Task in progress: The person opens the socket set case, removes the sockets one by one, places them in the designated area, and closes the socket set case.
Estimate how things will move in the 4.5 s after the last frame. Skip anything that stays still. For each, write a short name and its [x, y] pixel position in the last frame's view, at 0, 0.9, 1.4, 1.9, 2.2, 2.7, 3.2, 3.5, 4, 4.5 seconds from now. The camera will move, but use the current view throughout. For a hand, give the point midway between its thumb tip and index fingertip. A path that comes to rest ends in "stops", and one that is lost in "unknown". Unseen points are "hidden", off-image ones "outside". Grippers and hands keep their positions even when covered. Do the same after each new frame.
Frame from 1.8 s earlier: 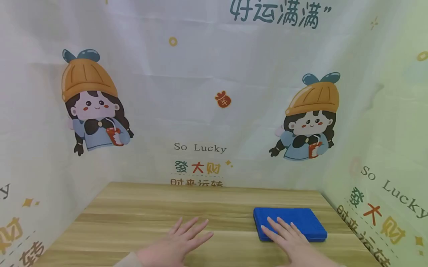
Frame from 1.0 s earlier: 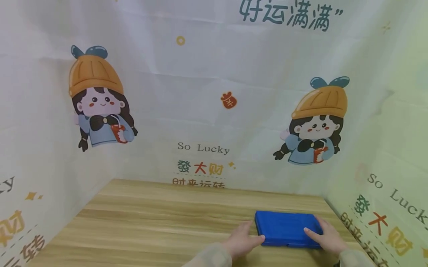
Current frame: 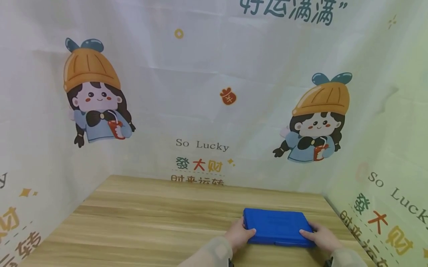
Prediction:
blue plastic socket set case: [278, 226] [243, 227] [227, 227] [218, 228] [215, 228] stops
left hand: [244, 217] [209, 219] [194, 220] [186, 221] [182, 222] [180, 221] [198, 224] stops
right hand: [292, 219] [261, 222] [248, 222] [240, 222] [237, 223] [235, 224] [235, 224] [235, 223] [226, 227] [209, 238]

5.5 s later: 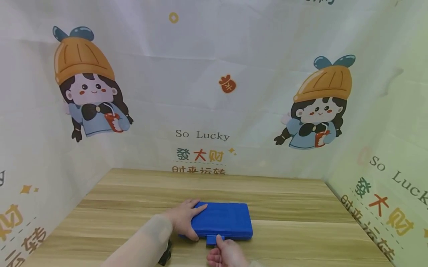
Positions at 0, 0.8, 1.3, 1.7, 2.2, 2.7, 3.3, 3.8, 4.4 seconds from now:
left hand: [200, 215] [199, 214] [199, 214] [199, 215] [199, 215] [192, 217] [190, 240] [193, 249] [193, 248]
right hand: [211, 234] [211, 231] [224, 218] [225, 219] [222, 218] [223, 217] [223, 210] [223, 204] [223, 193]

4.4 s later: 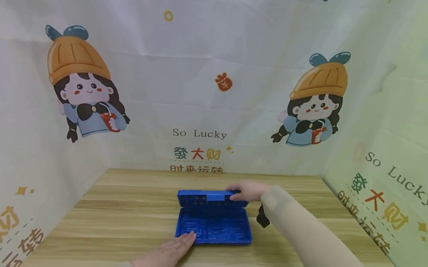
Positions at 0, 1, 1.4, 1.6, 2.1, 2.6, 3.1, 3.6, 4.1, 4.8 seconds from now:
left hand: [191, 246] [187, 251] [185, 256] [185, 257] [184, 259] [183, 258] [184, 252] [185, 252] [187, 238] [191, 230]
right hand: [221, 191] [231, 176] [233, 175] [233, 174] [235, 179] [237, 180] [237, 179] [236, 179] [236, 179] [224, 188]

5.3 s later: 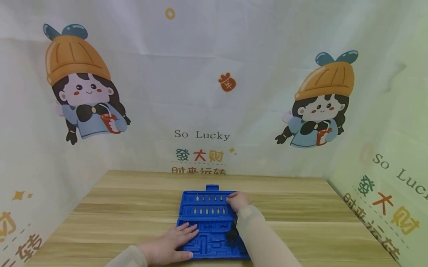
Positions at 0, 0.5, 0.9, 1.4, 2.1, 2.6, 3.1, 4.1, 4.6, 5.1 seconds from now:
small metal bit socket: [227, 198] [226, 198] [226, 198] [227, 197] [226, 197] [227, 197] [227, 197] [238, 189] [250, 196] [251, 199]
right hand: [222, 194] [221, 195] [220, 195] [221, 194] [220, 193] [221, 193] [220, 194] [231, 187] [242, 192] [243, 195]

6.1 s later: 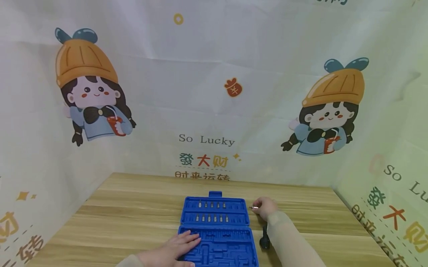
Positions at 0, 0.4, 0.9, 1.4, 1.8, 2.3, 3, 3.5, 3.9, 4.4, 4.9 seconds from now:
small metal bit socket: [224, 205] [224, 205] [224, 205] [224, 205] [224, 204] [224, 204] [224, 204] [228, 196] [241, 195] [251, 201] [256, 211]
right hand: [246, 203] [242, 195] [221, 198] [220, 201] [218, 201] [219, 200] [218, 200] [220, 194] [233, 193] [245, 198] [249, 207]

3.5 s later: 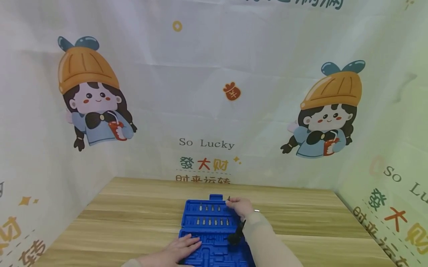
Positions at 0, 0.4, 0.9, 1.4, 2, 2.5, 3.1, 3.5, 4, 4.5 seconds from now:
small metal bit socket: [229, 200] [241, 198] [252, 204] [256, 214] stops
right hand: [221, 197] [233, 196] [246, 201] [250, 210] [248, 209] [247, 203] [226, 196] [215, 201] stops

